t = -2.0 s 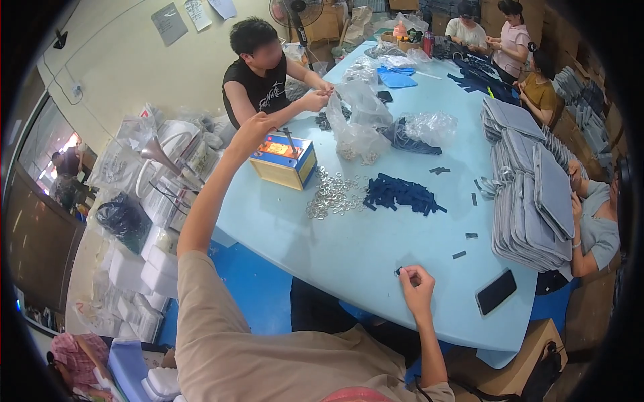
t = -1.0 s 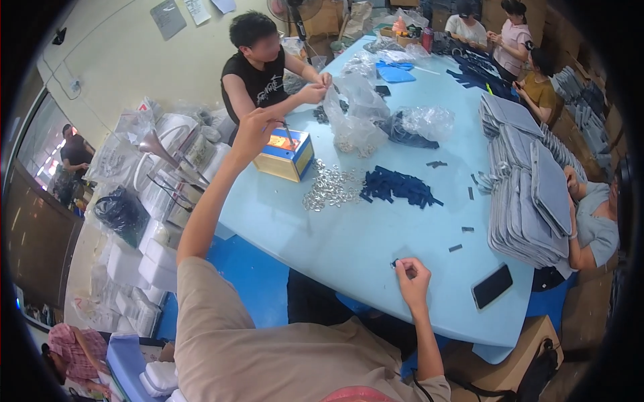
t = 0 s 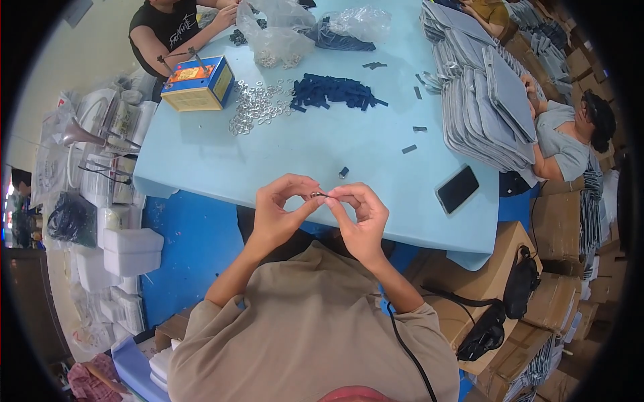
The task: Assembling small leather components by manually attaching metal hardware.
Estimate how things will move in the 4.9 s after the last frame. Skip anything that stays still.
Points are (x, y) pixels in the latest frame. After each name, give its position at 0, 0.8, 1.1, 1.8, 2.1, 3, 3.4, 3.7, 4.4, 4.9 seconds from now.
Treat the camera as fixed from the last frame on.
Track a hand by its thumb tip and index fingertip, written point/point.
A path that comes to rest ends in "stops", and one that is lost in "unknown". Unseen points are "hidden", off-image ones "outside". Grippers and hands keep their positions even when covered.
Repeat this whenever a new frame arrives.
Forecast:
navy strap loop with metal ring: (319, 195) (329, 202) (330, 194) (345, 176) stops
short navy strap: hidden hidden hidden hidden hidden (319, 169) (318, 176) (317, 180) (319, 188) (327, 189)
small metal D-ring: hidden hidden hidden hidden hidden (311, 168) (316, 173) (315, 178) (314, 185) hidden
left hand: (321, 200)/(315, 185) (322, 205)/(317, 191) (319, 195)/(316, 183) (259, 124)/(258, 120) (268, 133)/(264, 130) (306, 167)/(312, 162) (312, 175)/(317, 170) (313, 179)/(311, 174) (315, 189)/(312, 183) (320, 194)/(320, 190)
right hand: (329, 201)/(335, 192) (336, 205)/(339, 198) (339, 195)/(342, 189) (329, 115)/(334, 106) (330, 112)/(333, 107) (327, 171)/(325, 166) (323, 178)/(319, 171) (323, 185)/(321, 177) (324, 193)/(326, 187) (332, 191)/(335, 187)

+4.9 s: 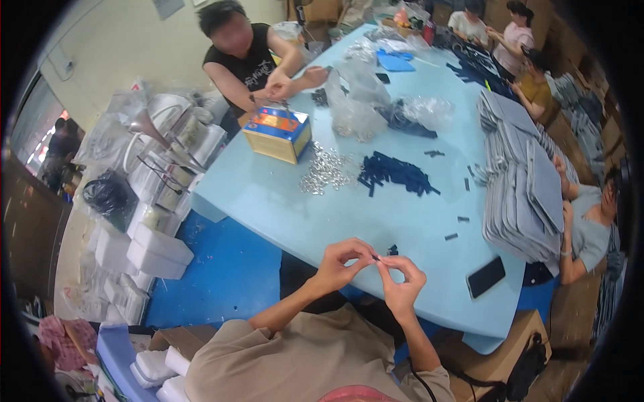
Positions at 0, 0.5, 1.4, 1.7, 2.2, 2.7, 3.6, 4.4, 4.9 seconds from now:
short navy strap: (376, 258) (381, 250) hidden hidden hidden hidden (319, 175) (365, 246) (369, 252)
left hand: (369, 262)/(370, 258) (377, 253)/(379, 247) (264, 99)/(267, 95) (267, 100)/(270, 96) (269, 101)/(273, 96) (268, 100)/(272, 96) (320, 176)/(318, 167) (365, 246)/(363, 238) (367, 256)/(364, 242)
right hand: (380, 261)/(384, 258) (385, 255)/(391, 254) (418, 257)/(417, 256) (418, 257)/(417, 256) (418, 258)/(418, 257) (417, 256)/(417, 256) (399, 255)/(399, 252) (372, 253)/(377, 247) (377, 257)/(383, 248)

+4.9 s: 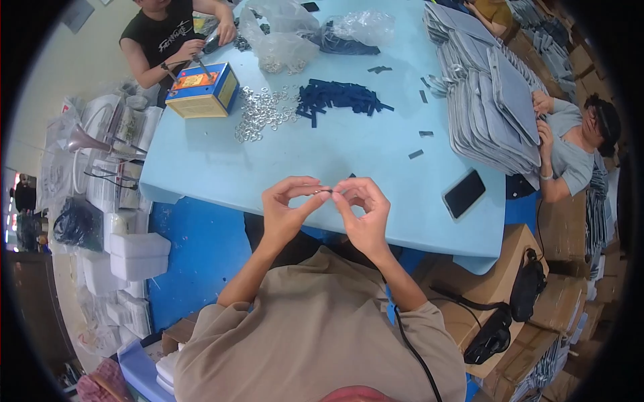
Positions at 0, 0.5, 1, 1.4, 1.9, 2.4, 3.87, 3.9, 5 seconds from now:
short navy strap: (329, 190) (344, 199) (354, 183) stops
short navy strap: hidden hidden hidden (322, 122) (319, 166) (318, 174) (322, 192) stops
small metal D-ring: hidden hidden hidden (286, 131) (312, 166) (312, 174) (316, 189) stops
left hand: (323, 196)/(317, 182) (307, 160)/(306, 155) (275, 129)/(277, 125) (286, 134)/(283, 131) (308, 163)/(312, 160) (307, 173)/(313, 167) (319, 195)/(316, 186) (319, 195)/(316, 186) (321, 199)/(315, 194)
right hand: (335, 196)/(339, 184) (350, 196)/(352, 184) (318, 127)/(325, 120) (330, 125)/(328, 122) (326, 166)/(321, 162) (325, 177)/(323, 171) (328, 197)/(330, 191) (328, 197)/(330, 191) (332, 201)/(337, 198)

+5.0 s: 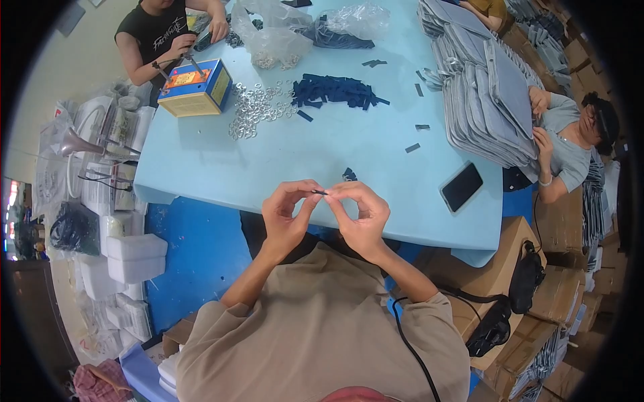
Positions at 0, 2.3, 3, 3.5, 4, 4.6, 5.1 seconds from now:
short navy strap: (320, 192) hidden hidden hidden (310, 163) (335, 188) (333, 190)
small metal D-ring: (312, 191) hidden hidden hidden hidden (325, 185) (323, 188)
left hand: (316, 196)/(311, 191) (177, 61)/(178, 56) (176, 59)/(177, 55) (176, 59)/(179, 53) (304, 165)/(302, 154) (329, 191)/(326, 181) (328, 194)/(324, 184)

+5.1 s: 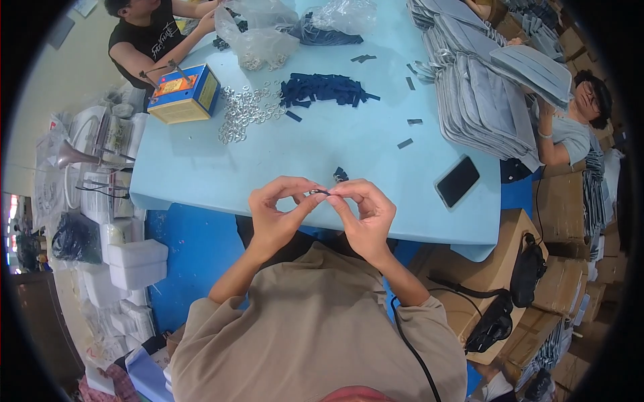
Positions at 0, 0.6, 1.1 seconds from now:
short navy strap: (322, 192) (333, 195) (337, 177)
left hand: (317, 196)/(313, 186) (324, 197)/(322, 182) (276, 116)/(276, 113)
right hand: (330, 198)/(337, 189) (337, 195)/(342, 188) (340, 182)/(345, 173)

